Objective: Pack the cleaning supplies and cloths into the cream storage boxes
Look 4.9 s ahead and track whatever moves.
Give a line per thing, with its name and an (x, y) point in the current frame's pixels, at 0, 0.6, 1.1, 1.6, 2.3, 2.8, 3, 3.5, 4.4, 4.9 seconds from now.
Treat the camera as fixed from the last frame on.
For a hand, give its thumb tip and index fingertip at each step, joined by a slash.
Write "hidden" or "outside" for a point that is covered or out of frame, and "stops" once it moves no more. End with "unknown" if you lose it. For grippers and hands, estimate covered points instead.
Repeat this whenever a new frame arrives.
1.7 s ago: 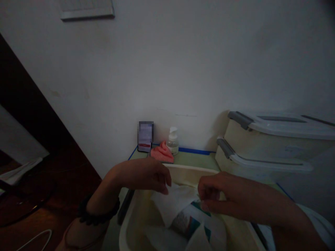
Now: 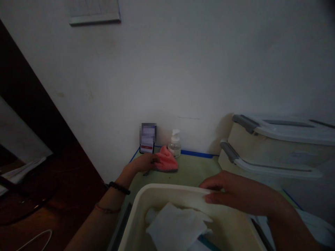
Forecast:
open cream storage box: (191, 227) (198, 215) (196, 217) (197, 216) (197, 216) (198, 222) stops
pink cloth with checkered trim: (165, 160) (167, 154) (166, 157) (163, 159) (163, 160) (160, 178) (170, 191) (204, 170) (219, 177) (235, 179)
left hand: (156, 168)/(159, 166) (164, 157)/(167, 157) (165, 146)/(163, 146) (166, 147)/(162, 148) (167, 147)/(164, 150) (181, 164)/(173, 168) (192, 187)/(183, 184) (171, 166)/(173, 161) (152, 131)/(143, 116) (172, 172)/(166, 130)
right hand: (205, 199)/(205, 206) (202, 173)/(197, 177) (199, 169)/(197, 174) (198, 169)/(194, 172) (198, 169)/(194, 172) (202, 176)/(196, 156) (190, 189)/(182, 172) (227, 152)/(220, 158) (255, 135)/(248, 129) unknown

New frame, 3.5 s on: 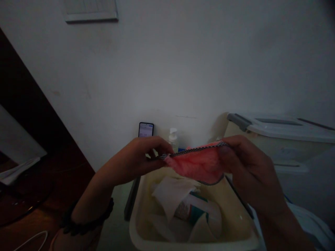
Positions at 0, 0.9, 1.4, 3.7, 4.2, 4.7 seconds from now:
pink cloth with checkered trim: (198, 164) (213, 171) (227, 173) (199, 178) (188, 207) (188, 198)
left hand: (168, 162)/(170, 157) (149, 129)/(141, 114) (169, 168)/(163, 128) unknown
right hand: (219, 148)/(213, 153) (246, 132)/(240, 126) unknown

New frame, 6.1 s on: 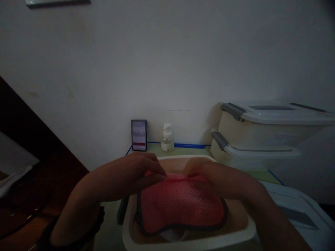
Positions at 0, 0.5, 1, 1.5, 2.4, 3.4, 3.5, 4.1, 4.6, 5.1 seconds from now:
pink cloth with checkered trim: (181, 205) (182, 204) (182, 204) (180, 186) stops
clear pump soap bottle: (167, 139) (167, 139) (167, 139) (167, 139) (167, 139) (167, 139) (167, 139) (166, 138) (185, 115) (183, 151)
left hand: (163, 176)/(168, 182) (168, 184)/(164, 192) (166, 178)/(170, 183) (167, 170)/(170, 169) (164, 147)/(167, 150) (163, 144)/(165, 145) (161, 137)/(164, 131) (171, 133)/(169, 130) (172, 99)/(167, 105) (169, 126)/(166, 135)

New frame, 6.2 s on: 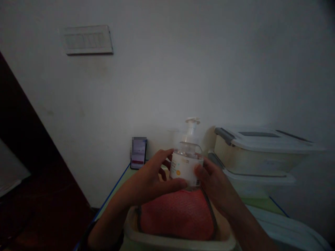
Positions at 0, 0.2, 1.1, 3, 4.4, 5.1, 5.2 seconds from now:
clear pump soap bottle: (187, 160) (188, 158) (186, 162) (172, 197) (167, 223) stops
left hand: (186, 183)/(180, 154) (187, 182)/(179, 148) (194, 195)/(179, 141) (162, 220)/(179, 184) (176, 214)/(176, 197) (179, 197)/(177, 198) (178, 196)/(177, 196)
right hand: (193, 164)/(183, 155) (198, 161)/(192, 152) (194, 168)/(181, 154) (196, 182)/(187, 189) (193, 193)/(187, 192) (266, 227)/(254, 217) outside/(268, 236)

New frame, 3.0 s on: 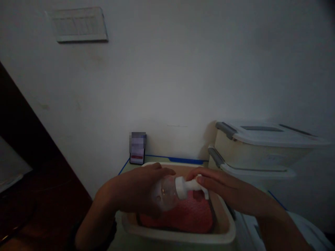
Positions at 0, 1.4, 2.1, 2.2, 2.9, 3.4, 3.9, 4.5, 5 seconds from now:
clear pump soap bottle: (170, 191) (165, 217) stops
white box lid with gray handle: (272, 230) (272, 230) (272, 230) (272, 230) outside outside (198, 199) (184, 183) (173, 170)
left hand: (161, 214)/(177, 178) (175, 208)/(175, 191) (178, 191)/(176, 192) (177, 190)/(176, 190) (159, 168)/(160, 163) (159, 167)/(162, 166) unknown
right hand: (196, 176)/(186, 184) (192, 187)/(186, 186) (264, 219)/(252, 210) (287, 241)/(264, 227) (279, 249)/(266, 235) (305, 246)/(289, 234) (206, 188)/(197, 180) (190, 180)/(184, 168) (210, 149)/(203, 134)

